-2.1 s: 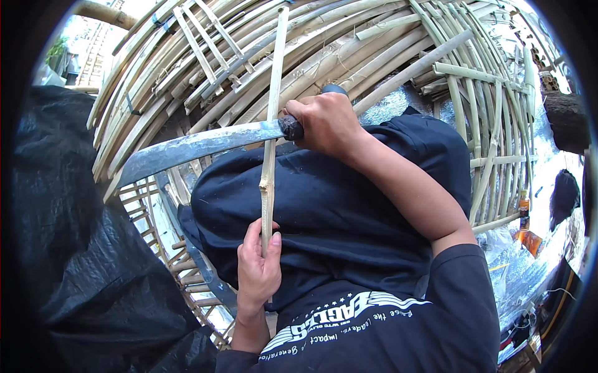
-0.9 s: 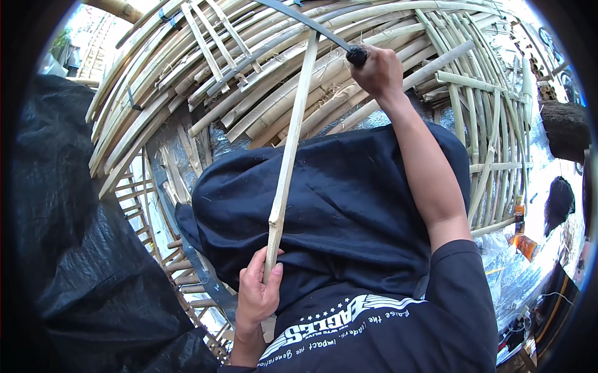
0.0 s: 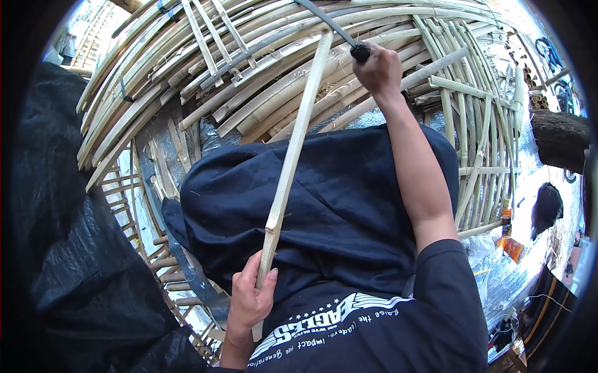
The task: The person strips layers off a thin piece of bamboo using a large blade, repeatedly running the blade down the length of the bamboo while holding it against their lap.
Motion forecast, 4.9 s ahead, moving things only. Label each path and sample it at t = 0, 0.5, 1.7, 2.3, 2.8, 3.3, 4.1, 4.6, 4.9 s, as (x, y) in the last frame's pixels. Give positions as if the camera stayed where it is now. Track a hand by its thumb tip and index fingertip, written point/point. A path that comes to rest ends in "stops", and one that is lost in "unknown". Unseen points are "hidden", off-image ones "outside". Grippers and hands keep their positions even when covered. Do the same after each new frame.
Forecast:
machete with dark handle: (334, 25) (240, 71) (237, 78) (267, 44) (369, 16) (314, 24) (245, 78) (225, 142) (231, 116)
thin bamboo strip with a node: (280, 200) (270, 167) (264, 167) (276, 181) (275, 192) (290, 201) (270, 178) (257, 157) (260, 161)
left hand: (273, 265)/(271, 250) (276, 242)/(269, 227) (272, 246)/(262, 229) (279, 261)/(269, 240) (280, 267)/(274, 246) (287, 273)/(285, 256) (269, 251)/(281, 243) (258, 229)/(267, 223) (260, 237)/(269, 230)
right hand: (353, 51)/(357, 53) (305, 93)/(311, 92) (304, 92)/(308, 89) (329, 61)/(336, 64) (360, 42)/(365, 53) (341, 59)/(340, 56) (301, 97)/(303, 94) (288, 132)/(290, 123) (299, 107)/(301, 102)

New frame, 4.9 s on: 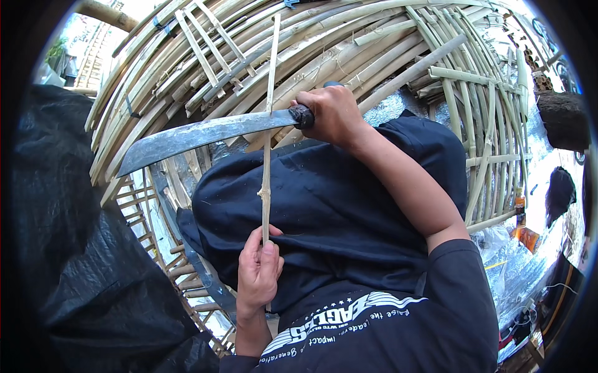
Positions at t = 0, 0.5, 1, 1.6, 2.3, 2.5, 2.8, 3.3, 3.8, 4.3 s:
machete with dark handle: (235, 126) (253, 78) (330, 24) (235, 103) (337, 25) (345, 23) (237, 106) (302, 25) (284, 65) (231, 150)
thin bamboo strip with a node: (266, 168) (276, 192) (291, 207) (266, 149) (291, 190) (274, 177) (265, 159) (286, 183) (263, 149) (263, 138)
left hand: (271, 241)/(280, 234) (277, 265)/(282, 256) (279, 271)/(288, 264) (274, 218)/(282, 214) (283, 260)/(285, 249) (280, 247)/(280, 238) (279, 230)/(275, 222) (286, 253)/(286, 239) (276, 215)/(278, 206) (276, 209)/(275, 201)
right hand: (301, 111)/(303, 106) (322, 83)/(322, 81) (342, 53)/(350, 57) (297, 119)/(297, 112) (354, 51)/(359, 52) (339, 50)/(349, 62) (302, 113)/(302, 107) (339, 57)/(345, 60) (305, 88)/(317, 92) (291, 136)/(294, 128)

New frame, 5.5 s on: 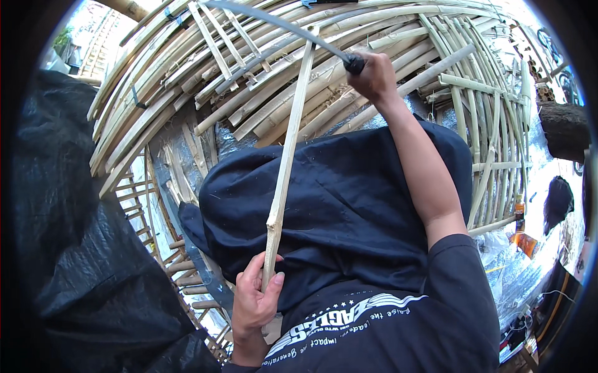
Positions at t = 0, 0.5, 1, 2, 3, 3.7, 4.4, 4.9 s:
machete with dark handle: (297, 30) (343, 25) (264, 64) (253, 141) (262, 98) (254, 107) (292, 33) (291, 42)
thin bamboo strip with a node: (280, 196) (269, 179) (270, 113) (284, 111) (292, 128) (290, 143) (291, 174) (287, 187)
left hand: (281, 272)/(278, 256) (273, 249)/(277, 239) (269, 179)/(291, 176) (282, 185)/(297, 183) (287, 206)/(295, 200) (296, 220)/(294, 211) (296, 254)/(293, 240) (289, 263)/(287, 249)
right hand: (350, 59)/(353, 61) (346, 57)/(357, 71) (322, 93)/(329, 92) (313, 106)/(329, 106) (324, 86)/(334, 90) (315, 97)/(320, 96) (350, 64)/(350, 63) (346, 67)/(347, 66)

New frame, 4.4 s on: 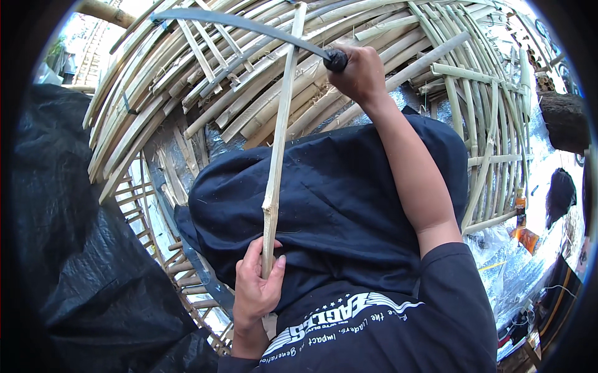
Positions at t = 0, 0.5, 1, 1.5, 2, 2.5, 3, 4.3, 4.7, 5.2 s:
machete with dark handle: (271, 32) (271, 41) (264, 64) (309, 22) (262, 46) (274, 28) (284, 28) (261, 58) (236, 91) (264, 50)
thin bamboo strip with a node: (275, 177) (273, 189) (266, 194) (279, 207) (268, 195) (319, 197) (242, 180) (281, 191) (272, 187) (274, 201)
left hand: (282, 257)/(279, 243) (277, 266)/(275, 252) (269, 271)/(268, 256) (278, 280)/(277, 265) (274, 272)/(272, 258) (303, 278)/(302, 264) (263, 246)/(264, 237) (288, 266)/(285, 253) (284, 263)/(282, 249) (279, 277)/(278, 262)
right hand: (333, 60)/(334, 58) (330, 63)/(331, 61) (326, 76)/(325, 72) (340, 52)/(341, 52) (322, 68)/(321, 62) (322, 66)/(323, 65) (306, 66)/(321, 75) (317, 71)/(320, 69) (304, 94)/(306, 89) (322, 69)/(321, 67)

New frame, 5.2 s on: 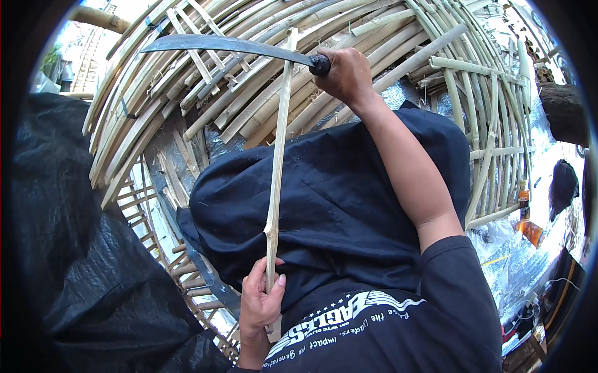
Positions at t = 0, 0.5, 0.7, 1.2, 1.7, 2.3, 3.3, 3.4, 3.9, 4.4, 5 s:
machete with dark handle: (259, 48) (280, 23) (323, 20) (250, 58) (274, 38) (304, 25) (310, 22) (313, 24) (297, 33) (276, 45) (272, 51)
thin bamboo strip with a node: (275, 200) (283, 210) (294, 206) (279, 199) (286, 214) (284, 194) (294, 133) (292, 130) (288, 125) (275, 126) (271, 129)
left hand: (282, 277)/(281, 262) (284, 283)/(284, 268) (291, 278)/(293, 264) (290, 269)/(288, 256) (289, 284)/(288, 271) (298, 262)/(294, 250) (319, 206)/(313, 191) (320, 203)/(314, 188) (321, 194)/(316, 179) (316, 192)/(309, 178) (316, 187)/(309, 175)
right hand: (318, 65)/(318, 63) (331, 53)/(332, 51) (335, 48)/(343, 51) (305, 78)/(304, 73) (322, 64)/(322, 60) (297, 64)/(312, 80) (292, 67)/(289, 78) (292, 69)/(289, 80) (283, 86)/(281, 96) (273, 107)/(272, 113) (269, 119)/(268, 122)

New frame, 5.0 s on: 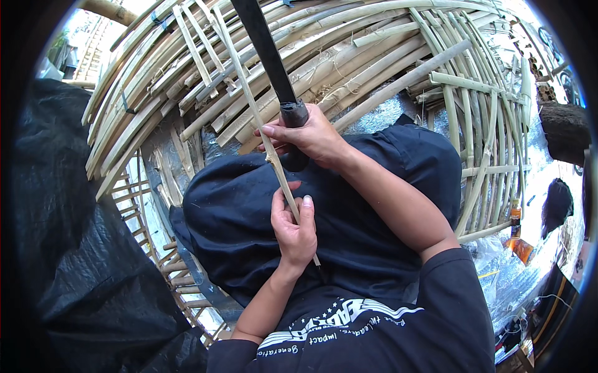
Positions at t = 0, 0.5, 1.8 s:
machete with dark handle: (271, 60) (267, 61) (241, 80)
left hand: (306, 198)/(300, 185) (288, 190)/(282, 175) (258, 165)/(256, 166)
right hand: (264, 129)/(262, 131) (266, 132)/(274, 130) (261, 149)/(265, 145)

